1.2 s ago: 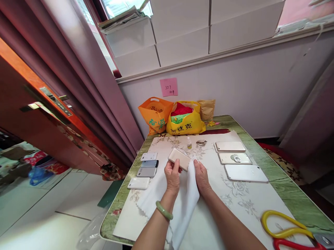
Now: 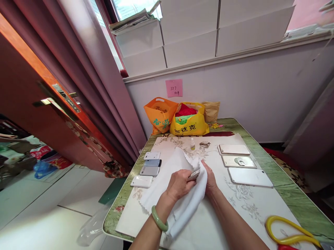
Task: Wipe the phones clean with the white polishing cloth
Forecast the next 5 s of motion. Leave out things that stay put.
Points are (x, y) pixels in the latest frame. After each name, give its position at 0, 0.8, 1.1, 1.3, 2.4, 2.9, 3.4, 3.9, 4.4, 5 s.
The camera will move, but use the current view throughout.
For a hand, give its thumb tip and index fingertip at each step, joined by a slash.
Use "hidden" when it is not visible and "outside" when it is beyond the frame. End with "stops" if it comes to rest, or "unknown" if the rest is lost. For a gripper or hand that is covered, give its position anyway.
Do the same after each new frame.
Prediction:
gold keypad phone: (192, 176) (185, 173) (185, 167) (182, 162) (183, 172) (183, 173) (181, 172) (184, 176) (181, 176) (181, 182)
white polishing cloth: (182, 191) (182, 201) (182, 200) (181, 200) (183, 202) (181, 206) (187, 216) (189, 208) (181, 211) (182, 208)
left hand: (194, 183)/(192, 184) (191, 176)/(189, 177) (183, 164)/(188, 168) (179, 159)/(185, 161) (177, 166)/(184, 167) (175, 168)/(183, 168) (176, 168)/(185, 168) (176, 169)/(185, 169) (177, 171)/(184, 170) (178, 170)/(185, 173)
right hand: (203, 161)/(199, 167) (193, 165)/(190, 163) (190, 168)/(188, 166) (188, 170)/(187, 168) (202, 168)/(200, 161) (205, 245)/outside (189, 200)/(192, 185) (210, 171)/(211, 170) (182, 190)/(178, 187) (187, 172)/(185, 171)

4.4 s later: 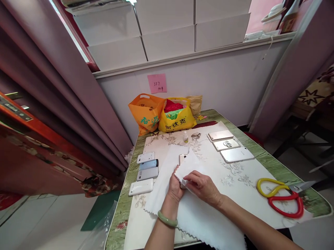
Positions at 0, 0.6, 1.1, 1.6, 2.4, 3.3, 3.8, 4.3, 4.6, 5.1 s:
gold keypad phone: (184, 169) (185, 174) (186, 174) (186, 176) (182, 169) (190, 172) (188, 173) (194, 172) (193, 159) (186, 154)
left hand: (179, 165)/(185, 163) (180, 164)/(187, 165) (182, 165)/(188, 165) (183, 166)/(187, 165) (178, 164)/(181, 163) (185, 167)/(187, 165) (186, 167)/(186, 165) (193, 165)/(193, 171) (191, 152)/(191, 160) (181, 153)/(184, 155)
right hand: (189, 182)/(185, 180) (190, 163)/(187, 163) (187, 156)/(185, 152) (187, 170)/(180, 167) (193, 159)/(191, 159) (199, 160)/(196, 165) (195, 163)/(195, 166) (200, 160)/(194, 165) stops

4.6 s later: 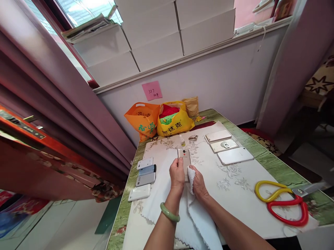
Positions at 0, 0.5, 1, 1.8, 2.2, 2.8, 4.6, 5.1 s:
gold keypad phone: (184, 165) (178, 160) (178, 168) (176, 181) (184, 167) (174, 161) (177, 164) (182, 185)
left hand: (181, 158)/(183, 165) (172, 159)/(177, 161) (173, 170)/(177, 171) (183, 177)/(181, 180) (185, 163)/(184, 168) (168, 158)/(171, 159) (171, 160)/(176, 164) (182, 177)/(183, 183)
right hand: (190, 167)/(187, 172) (191, 166)/(187, 170) (195, 164)/(191, 168) (191, 167)/(187, 175) (190, 168)/(186, 174) (186, 171)/(183, 174) (184, 172)/(185, 178) (193, 165)/(190, 171)

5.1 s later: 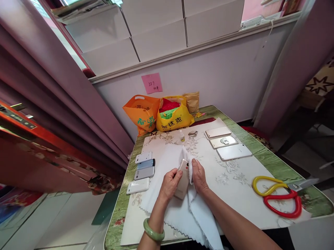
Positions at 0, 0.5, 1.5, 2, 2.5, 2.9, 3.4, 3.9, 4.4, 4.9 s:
gold keypad phone: (182, 179) (179, 168) (174, 172) (176, 174) (176, 169) (177, 170) (176, 171) (176, 173) (177, 175) (177, 169)
white polishing cloth: (188, 200) (185, 197) (177, 200) (179, 197) (178, 201) (185, 198) (182, 198) (180, 196) (181, 197) (181, 201)
left hand: (183, 171)/(182, 177) (174, 162)/(178, 162) (170, 170)/(175, 165) (173, 167)/(178, 163) (171, 168)/(177, 165) (171, 167)/(177, 162) (172, 168)/(177, 164) (171, 170)/(175, 162) (172, 167)/(178, 162) (173, 168)/(178, 162)
right hand: (193, 160)/(190, 166) (187, 164)/(186, 169) (171, 186)/(168, 168) (170, 176)/(169, 158) (178, 196)/(173, 178) (204, 160)/(202, 156) (177, 166)/(176, 157) (162, 180)/(160, 162) (171, 162)/(174, 147) (167, 178)/(164, 163)

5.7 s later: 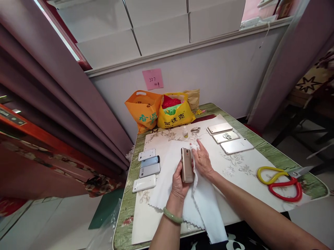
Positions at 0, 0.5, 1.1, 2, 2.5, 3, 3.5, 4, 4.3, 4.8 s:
gold keypad phone: (187, 165) (186, 168) (184, 172) (183, 167) (181, 167) (182, 167) (183, 167) (184, 168) (184, 169) (185, 166)
white polishing cloth: (193, 193) (189, 184) (191, 189) (192, 187) (191, 190) (190, 188) (191, 192) (190, 194) (191, 191) (193, 194)
left hand: (182, 163)/(186, 158) (171, 178)/(179, 170) (183, 162)/(187, 166) (179, 163)/(182, 156) (177, 164)/(181, 159) (176, 162)/(181, 157) (177, 162)/(182, 158) (174, 164)/(180, 158) (173, 161)/(184, 155) (174, 161)/(182, 158)
right hand: (194, 148)/(193, 141) (181, 198)/(173, 187) (184, 164)/(177, 157) (196, 154)/(192, 149) (180, 166)/(178, 155) (171, 169)/(168, 156) (180, 169)/(181, 153) (170, 178)/(168, 161) (175, 157)/(176, 147) (197, 187)/(201, 180)

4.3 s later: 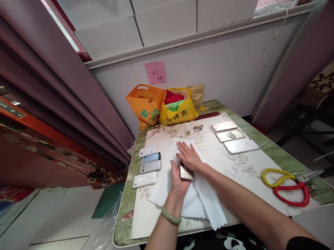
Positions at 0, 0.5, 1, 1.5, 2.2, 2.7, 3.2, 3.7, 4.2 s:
white polishing cloth: (192, 190) (194, 193) (197, 191) (199, 192) (195, 193) (190, 193) (191, 192) (191, 194) (192, 190)
right hand: (176, 155)/(177, 144) (198, 187)/(203, 180) (232, 207)/(232, 209) (196, 161)/(197, 156) (197, 157)/(198, 159) (181, 171)/(179, 172) (169, 175)/(168, 156) (182, 178)/(183, 156) (182, 170)/(173, 157)

